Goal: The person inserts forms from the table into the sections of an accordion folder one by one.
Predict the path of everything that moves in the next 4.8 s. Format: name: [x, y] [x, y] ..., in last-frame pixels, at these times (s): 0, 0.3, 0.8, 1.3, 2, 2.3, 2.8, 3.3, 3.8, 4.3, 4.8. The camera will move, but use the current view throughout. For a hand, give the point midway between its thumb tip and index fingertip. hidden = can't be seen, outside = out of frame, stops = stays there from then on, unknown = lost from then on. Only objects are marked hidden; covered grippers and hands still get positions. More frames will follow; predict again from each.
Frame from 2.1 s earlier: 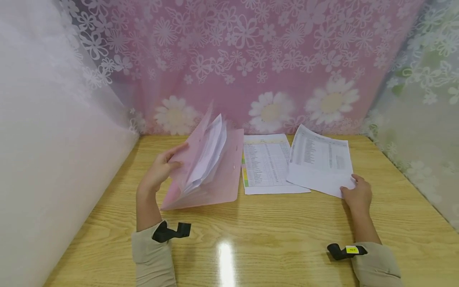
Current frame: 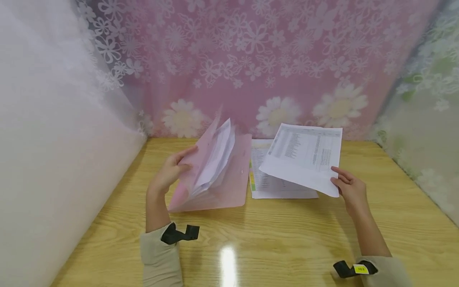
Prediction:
white form with gray table: [304, 157] [297, 154] [283, 148] [272, 150] [261, 154] [257, 157] [252, 157] [246, 158] [240, 158] [236, 163] [232, 165]
right hand: [334, 171] [328, 167] [316, 161] [306, 161] [295, 165] [293, 166] [285, 161] [273, 159] [261, 160] [252, 163] [242, 167]

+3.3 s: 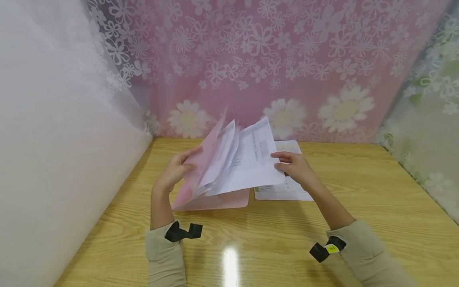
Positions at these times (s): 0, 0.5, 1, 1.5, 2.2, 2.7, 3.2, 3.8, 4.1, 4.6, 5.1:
white form with gray table: [250, 159] [244, 159] [240, 163] [236, 166] [232, 171] [231, 171] [231, 169] hidden hidden hidden hidden
form with yellow-green stripes: [285, 182] [285, 182] [285, 182] [285, 182] [285, 182] [285, 182] [285, 182] [285, 182] [285, 182] [285, 182] [292, 166]
right hand: [278, 160] [265, 161] [256, 164] [246, 168] [238, 173] [238, 173] [247, 168] [286, 166] [305, 171] [320, 182] [318, 187]

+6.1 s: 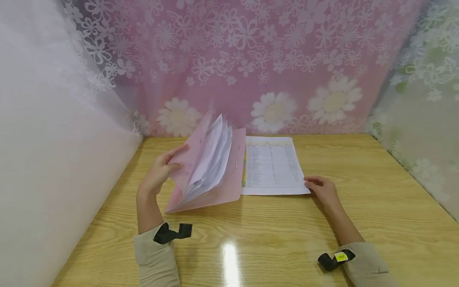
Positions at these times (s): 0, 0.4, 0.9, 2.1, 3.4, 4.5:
form with yellow-green stripes: [273, 165] [273, 166] [272, 165] [285, 151] [299, 140] [267, 148]
right hand: [310, 179] [307, 173] [303, 174] [316, 159] [331, 151] [299, 157]

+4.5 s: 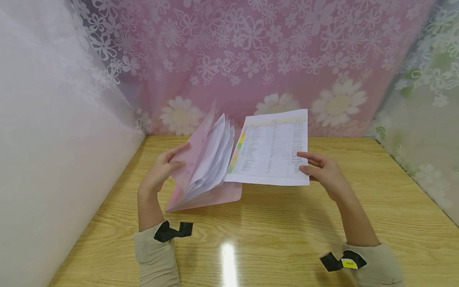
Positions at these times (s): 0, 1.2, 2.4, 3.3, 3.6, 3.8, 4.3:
form with yellow-green stripes: [272, 149] [258, 158] [240, 161] [231, 166] [229, 169] stops
right hand: [303, 159] [289, 163] [254, 164] [238, 169] [235, 170] stops

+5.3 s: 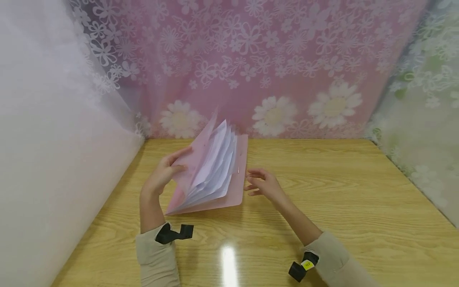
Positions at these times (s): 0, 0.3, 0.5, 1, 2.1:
left hand: [195, 157] [196, 158] [198, 158] [219, 167] [257, 193]
right hand: [251, 175] [245, 188] [245, 190] [250, 196] [251, 196]

